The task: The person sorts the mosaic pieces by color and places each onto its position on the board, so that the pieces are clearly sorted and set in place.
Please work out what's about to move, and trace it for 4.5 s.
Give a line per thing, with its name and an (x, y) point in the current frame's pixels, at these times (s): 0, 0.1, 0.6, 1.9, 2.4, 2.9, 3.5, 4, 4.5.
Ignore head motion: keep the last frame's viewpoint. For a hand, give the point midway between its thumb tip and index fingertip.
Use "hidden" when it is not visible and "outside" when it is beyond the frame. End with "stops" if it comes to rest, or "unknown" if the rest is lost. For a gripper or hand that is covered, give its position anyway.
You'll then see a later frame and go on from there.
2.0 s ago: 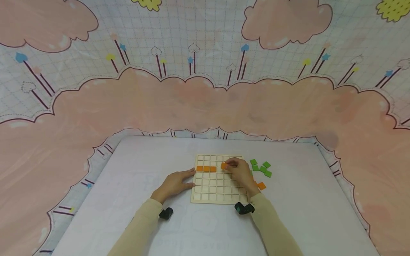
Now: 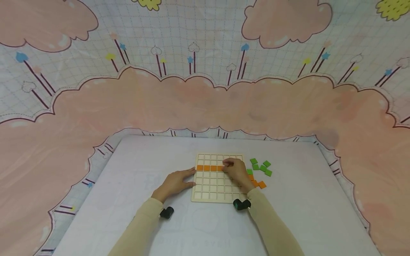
right hand: (218, 165) (218, 165) (222, 165) (248, 173) (256, 178) (259, 182) (258, 185) stops

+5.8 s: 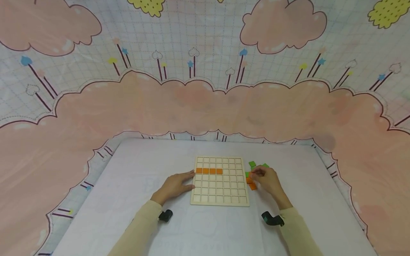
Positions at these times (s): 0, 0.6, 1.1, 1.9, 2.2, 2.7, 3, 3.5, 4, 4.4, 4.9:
orange square tile: (252, 175) (241, 173) (233, 170) (226, 168) (226, 169) stops
right hand: (247, 174) (238, 171) (230, 168) (222, 166) (222, 168) (222, 169) (222, 169) (225, 166) (231, 165) (237, 165) (245, 168)

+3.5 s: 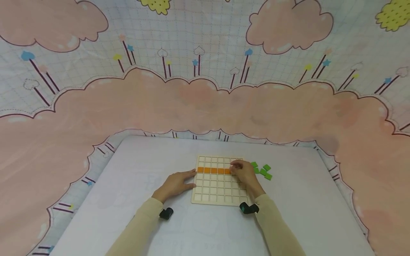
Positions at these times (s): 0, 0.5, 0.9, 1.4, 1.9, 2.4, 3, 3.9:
right hand: (226, 166) (233, 165) (239, 165) (247, 168) (253, 176) (254, 182) (252, 185) (254, 187)

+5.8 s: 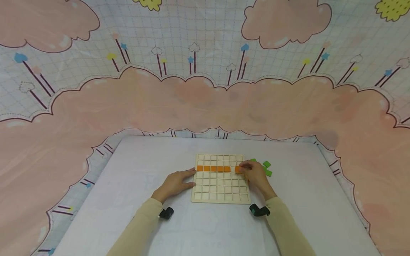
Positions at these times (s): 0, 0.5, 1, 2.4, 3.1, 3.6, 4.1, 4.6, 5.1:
right hand: (235, 167) (232, 166) (231, 167) (234, 166) (249, 168) (253, 172) (251, 176) stops

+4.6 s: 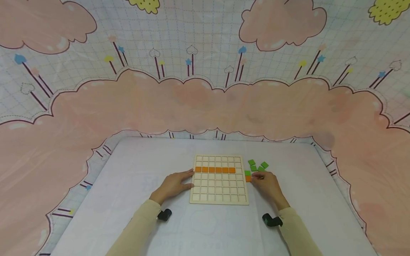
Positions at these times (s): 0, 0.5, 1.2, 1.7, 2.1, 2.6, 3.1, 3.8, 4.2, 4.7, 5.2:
orange square tile: (249, 179) (248, 179) (248, 180) (251, 178) (253, 176) (249, 172) (241, 170) stops
right hand: (247, 177) (247, 178) (247, 179) (249, 178) (251, 173) (247, 170) (239, 167) (236, 168) (235, 168) (238, 164) (245, 165)

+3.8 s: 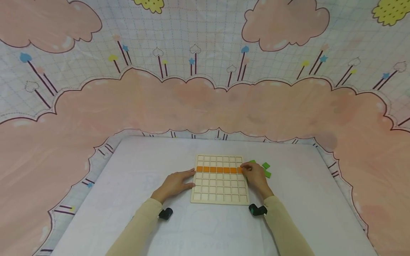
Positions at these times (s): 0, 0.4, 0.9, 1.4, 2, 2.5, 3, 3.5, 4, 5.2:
green square tile: (268, 174) (268, 174) (268, 174) (268, 174) (268, 174) (268, 174) (268, 174) (268, 173) (267, 174) (248, 170)
right hand: (237, 168) (237, 168) (239, 164) (246, 165) (260, 170) (263, 171) (265, 172) (265, 174) (266, 174) (246, 170)

